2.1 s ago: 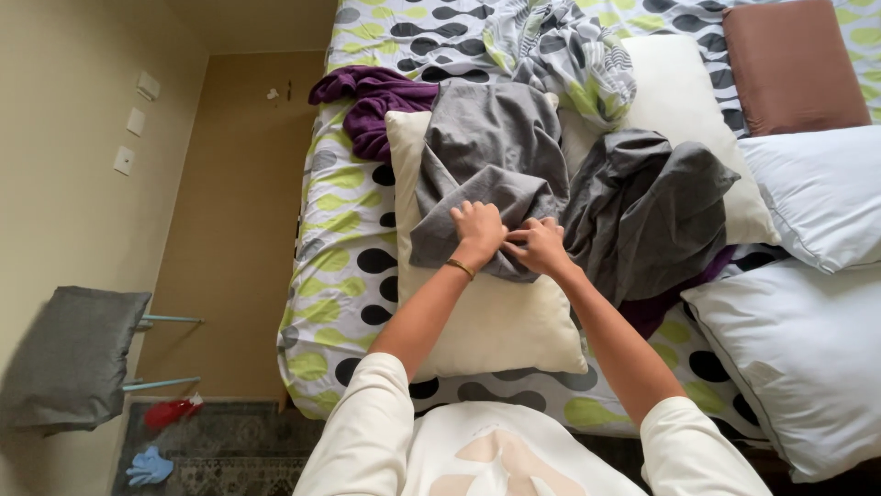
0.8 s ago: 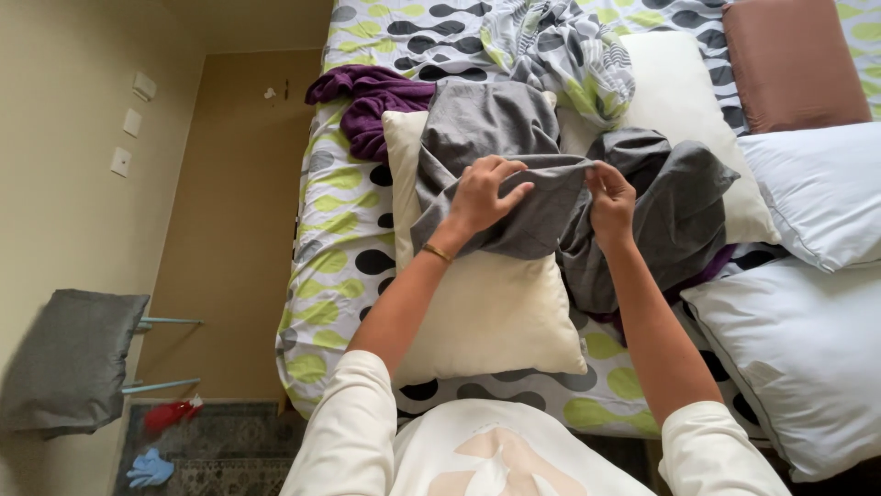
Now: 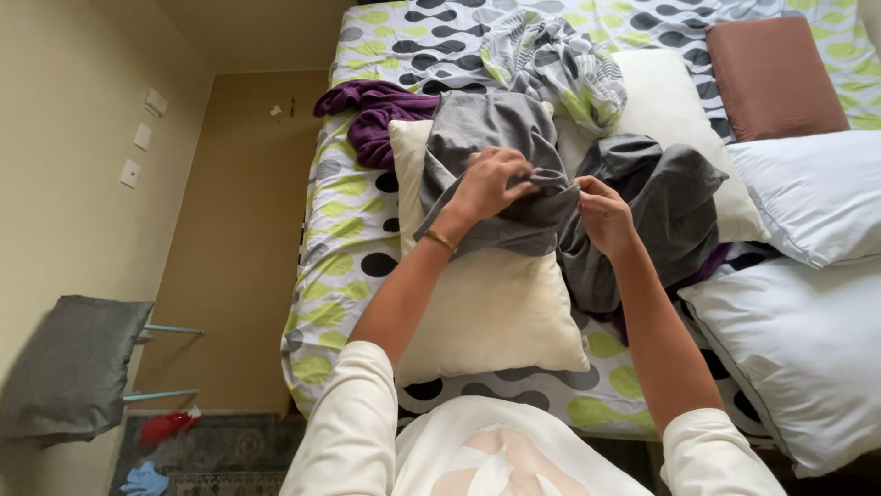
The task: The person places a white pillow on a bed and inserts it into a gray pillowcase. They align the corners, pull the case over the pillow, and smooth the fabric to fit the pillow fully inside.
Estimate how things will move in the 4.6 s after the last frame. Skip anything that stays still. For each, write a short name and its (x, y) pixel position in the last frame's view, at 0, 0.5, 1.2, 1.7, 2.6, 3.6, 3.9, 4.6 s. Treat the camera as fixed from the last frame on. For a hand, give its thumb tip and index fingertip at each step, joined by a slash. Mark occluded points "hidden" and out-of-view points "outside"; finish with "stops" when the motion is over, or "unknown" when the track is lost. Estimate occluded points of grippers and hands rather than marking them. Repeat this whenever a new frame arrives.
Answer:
gray pillowcase: (493, 174) (493, 184) (490, 175) (487, 173) (484, 178) (514, 150) (516, 158) (491, 203)
left hand: (533, 188)/(532, 172) (524, 168)/(525, 179) (538, 221)/(535, 226) (534, 200)/(529, 195) (552, 183)/(543, 153) (461, 240)/(460, 237) (384, 140)/(393, 139) (379, 315)/(385, 318)
right hand: (578, 194)/(571, 183) (557, 222)/(556, 214) (568, 179)/(569, 178) (563, 183)/(557, 190) (559, 176)/(555, 161) (615, 102)/(628, 92) (621, 97)/(617, 96) (586, 290)/(590, 275)

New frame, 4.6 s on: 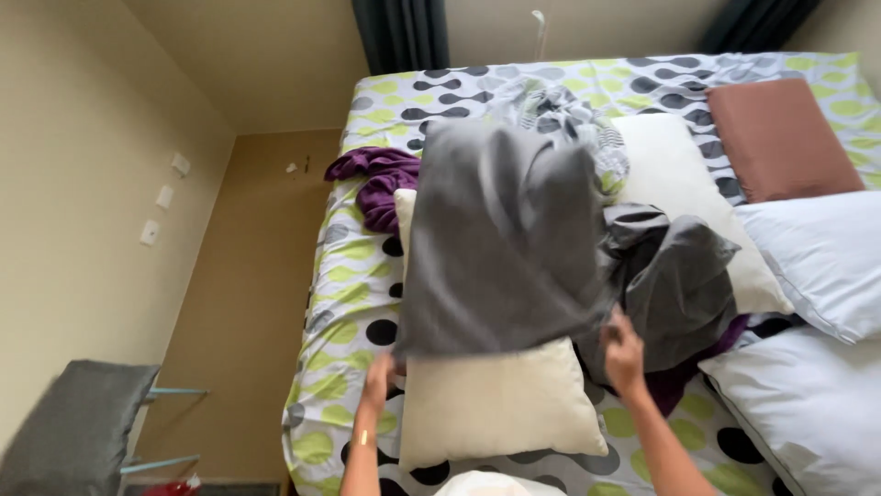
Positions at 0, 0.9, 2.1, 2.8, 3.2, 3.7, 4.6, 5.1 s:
gray pillowcase: (504, 241) (469, 246) (400, 235) (416, 254) (402, 226) (402, 202) (461, 134) (470, 160)
cream-white pillow: (498, 365) (498, 365) (498, 365) (498, 365) (498, 365) (498, 365) (498, 365) (495, 262)
left hand: (391, 355)/(398, 357) (361, 257)/(363, 266) (406, 240)/(404, 247) (426, 303)/(431, 287) (303, 242)/(304, 241) (315, 168)/(308, 161) (387, 153)/(389, 147) (428, 207)/(420, 201)
right hand: (605, 332)/(608, 316) (482, 299)/(482, 294) (434, 306)/(446, 308) (495, 224)/(475, 216) (549, 152)/(533, 135) (538, 108)/(527, 116) (580, 163)/(577, 157) (547, 212)/(549, 199)

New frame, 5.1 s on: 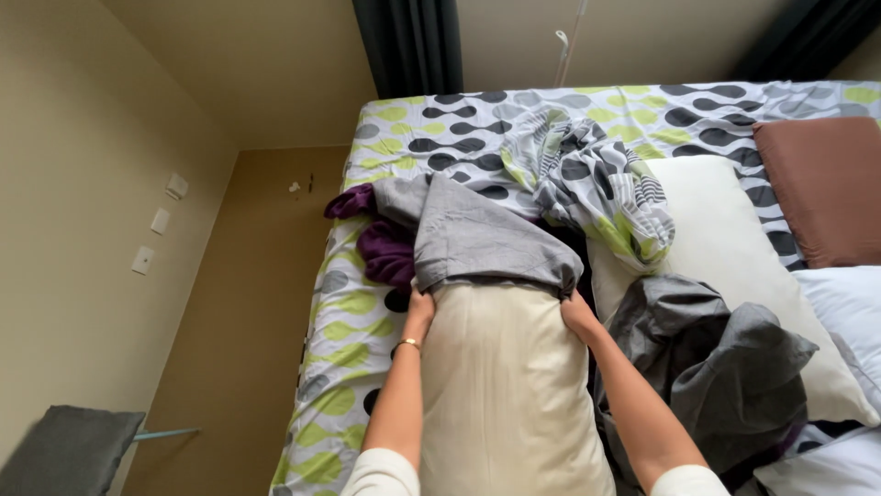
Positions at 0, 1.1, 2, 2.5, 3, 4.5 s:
gray pillowcase: (475, 237) (476, 279) (450, 237) (452, 247) (453, 245) (462, 217)
cream-white pillow: (504, 372) (502, 428) (477, 393) stops
left hand: (426, 292)/(418, 280) (397, 347)/(389, 346) (372, 247)/(362, 245) (427, 225)/(398, 246) (439, 221)/(424, 230) (345, 219)/(353, 215)
right hand: (565, 302)/(566, 281) (598, 340)/(585, 345) (569, 227)/(566, 230) (532, 303)/(535, 308) (519, 328)/(535, 329) (586, 168)/(581, 163)

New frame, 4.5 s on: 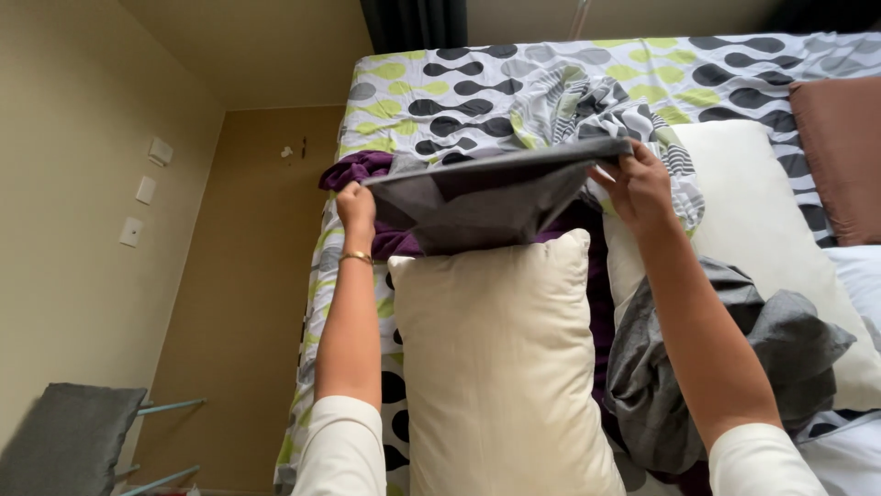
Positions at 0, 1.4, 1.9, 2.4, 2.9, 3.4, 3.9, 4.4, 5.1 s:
gray pillowcase: (485, 197) (484, 241) (480, 215) (480, 229) (484, 223) (469, 220) (492, 180) (472, 56) (471, 146)
left hand: (360, 196)/(369, 192) (424, 294)/(427, 257) (382, 254)/(388, 265) (397, 250)/(395, 244) (403, 281)/(393, 250) (365, 238)/(366, 234) (361, 176)/(365, 171) (314, 16)/(349, 16) (389, 227)/(384, 209)
right hand: (625, 147)/(620, 141) (597, 196)/(592, 190) (636, 239)/(635, 229) (598, 221)/(590, 213) (617, 244)/(608, 225) (608, 236)/(605, 230) (637, 150)/(617, 164) (617, 43)/(625, 39) (588, 204)/(589, 197)

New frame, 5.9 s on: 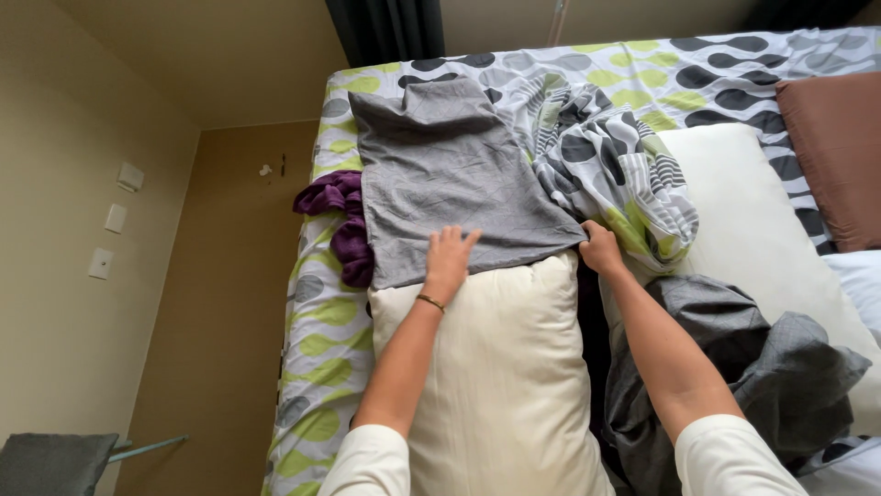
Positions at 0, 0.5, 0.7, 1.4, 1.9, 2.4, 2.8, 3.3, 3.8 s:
gray pillowcase: (452, 186) (452, 181) (451, 178) (453, 196) (462, 215) (459, 232) (437, 238) (440, 225) (433, 242)
cream-white pillow: (485, 386) (485, 386) (485, 386) (485, 386) (485, 386) (485, 386) (474, 458) (465, 467) (490, 467)
left hand: (464, 271)/(478, 231) (466, 235)/(478, 221) (468, 249)/(482, 241) (476, 273)/(466, 272) (456, 305)/(460, 297) (439, 340)/(445, 324) (378, 343)/(378, 346) (423, 345)/(426, 337) (440, 340)/(444, 323)
right hand: (586, 241)/(577, 228) (588, 259)/(584, 250) (579, 275)/(574, 272) (595, 289)/(589, 289) (577, 329)/(580, 335) (581, 350)/(584, 356) (430, 345)/(420, 325) (420, 281)/(419, 280) (424, 322)/(424, 318)

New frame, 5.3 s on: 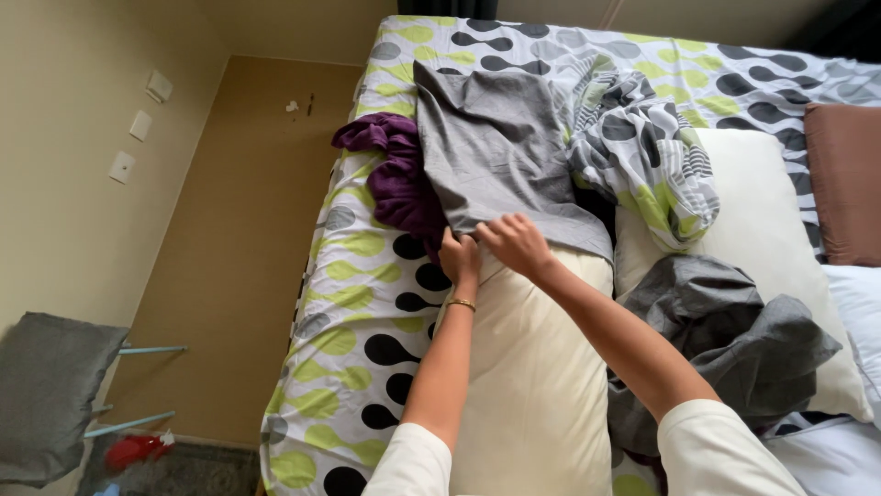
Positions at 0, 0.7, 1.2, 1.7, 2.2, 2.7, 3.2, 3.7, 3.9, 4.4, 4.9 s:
gray pillowcase: (498, 160) (501, 166) (499, 168) (497, 166) (498, 172) (496, 168) (489, 164) (490, 174) (495, 182) (502, 186) (497, 176)
cream-white pillow: (531, 358) (515, 364) (515, 364) (503, 363) (516, 364) (507, 360) (503, 359) (503, 359) (503, 359) (503, 359) (500, 351)
left hand: (460, 232)/(459, 230) (420, 244)/(420, 241) (411, 243)/(410, 234) (416, 260)/(409, 249) (434, 255)/(429, 244) (428, 260)/(429, 250) (404, 272)/(404, 269) (411, 264)/(410, 258) (424, 268)/(424, 259) (410, 270)/(406, 259) (432, 273)/(422, 281)
right hand: (486, 232)/(482, 224) (564, 261)/(564, 263) (607, 277)/(608, 271) (554, 279)/(558, 277) (458, 289)/(477, 266) (436, 309)/(447, 263) (437, 283)/(434, 272) (515, 274)/(509, 274) (538, 288)/(536, 281) (605, 276)/(606, 283) (509, 275)/(510, 257)

